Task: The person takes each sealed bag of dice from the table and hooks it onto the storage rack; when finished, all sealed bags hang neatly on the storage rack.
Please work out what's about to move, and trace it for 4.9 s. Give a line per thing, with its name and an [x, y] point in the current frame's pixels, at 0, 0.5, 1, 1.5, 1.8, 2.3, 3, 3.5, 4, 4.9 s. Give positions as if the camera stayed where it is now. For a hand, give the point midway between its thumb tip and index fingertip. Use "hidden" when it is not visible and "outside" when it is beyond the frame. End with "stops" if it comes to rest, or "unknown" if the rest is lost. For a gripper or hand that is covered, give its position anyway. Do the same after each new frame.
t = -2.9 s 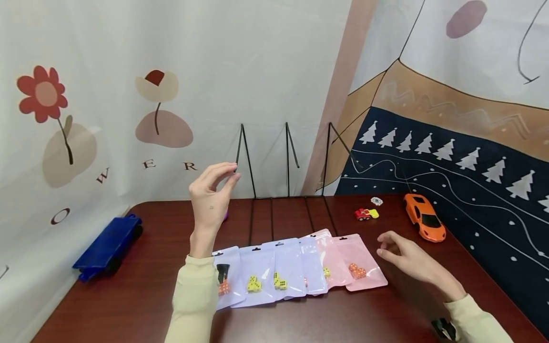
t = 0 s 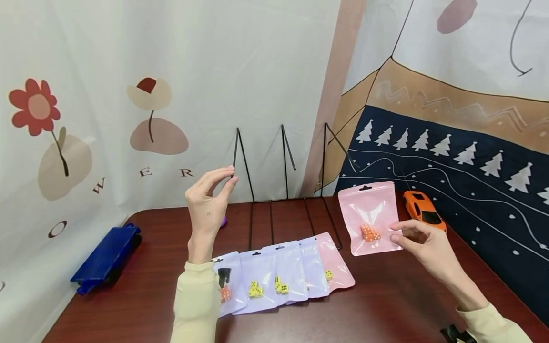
pink bag with orange dice: [371, 218] [363, 202] [360, 199] [357, 197] [356, 196] [352, 192] [348, 186] [345, 181] [341, 176] [337, 169]
right hand: [384, 232] [376, 220] [373, 215] [370, 213] [369, 211] [364, 207] [360, 201] [355, 196] [351, 191] [344, 183]

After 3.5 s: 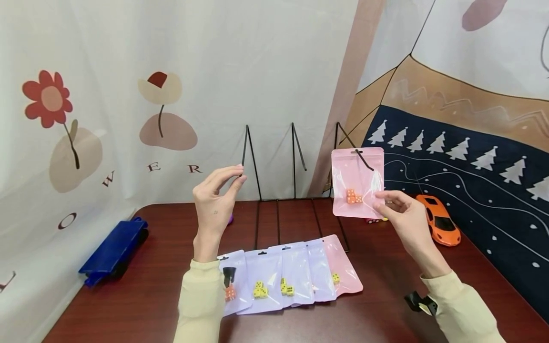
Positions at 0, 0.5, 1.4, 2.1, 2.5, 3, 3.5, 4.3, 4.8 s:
pink bag with orange dice: [358, 183] [353, 178] [349, 170] [342, 163] [340, 159] [338, 155] stops
right hand: [368, 199] [363, 194] [356, 185] [348, 177] [347, 172] [344, 168] [351, 167] [357, 168] [357, 179]

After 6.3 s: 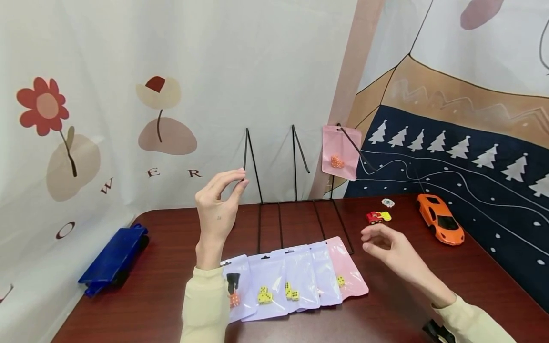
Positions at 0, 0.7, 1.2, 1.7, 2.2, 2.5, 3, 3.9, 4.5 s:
pink bag with yellow dice: [343, 268] [343, 268] [343, 268] [344, 268] [345, 267] [348, 267] [351, 253] [356, 230] [368, 214]
right hand: [355, 241] [351, 268] [351, 277] [350, 281] [351, 277] [354, 272] [361, 260] [369, 243] [384, 231]

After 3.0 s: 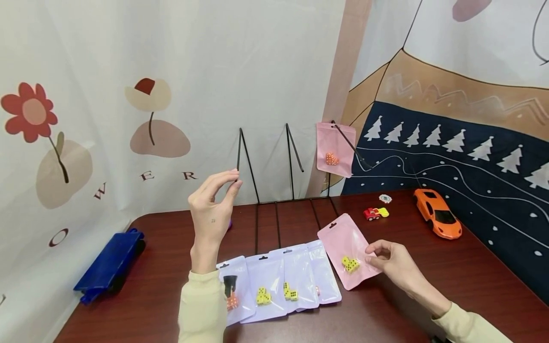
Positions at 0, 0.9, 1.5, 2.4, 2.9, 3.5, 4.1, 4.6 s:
pink bag with yellow dice: [349, 252] [353, 228] [365, 211] [370, 200] [365, 195] [359, 189] [356, 183] [352, 178]
right hand: [359, 258] [367, 240] [381, 228] [382, 219] [377, 213] [371, 206] [366, 199] [360, 193]

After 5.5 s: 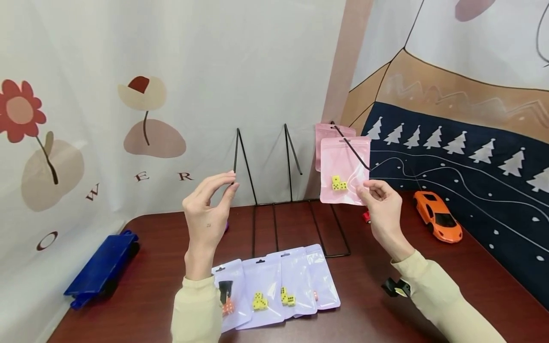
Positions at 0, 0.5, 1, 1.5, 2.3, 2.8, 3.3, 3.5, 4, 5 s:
pink bag with yellow dice: [345, 171] [344, 167] [339, 162] [337, 158] [336, 151] stops
right hand: [352, 186] [351, 181] [348, 175] [345, 172] [350, 171] [348, 177] [326, 197] [320, 208] [331, 232] [326, 275]

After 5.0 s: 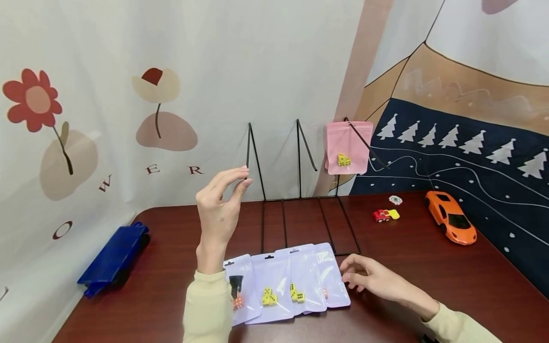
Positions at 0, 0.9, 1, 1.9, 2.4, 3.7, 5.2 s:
purple bag with orange dice: [329, 276] [331, 274] [332, 270] [338, 263] [339, 246] [325, 220] [319, 203]
right hand: [336, 274] [336, 279] [337, 276] [342, 266] [346, 255] [338, 234] [331, 217]

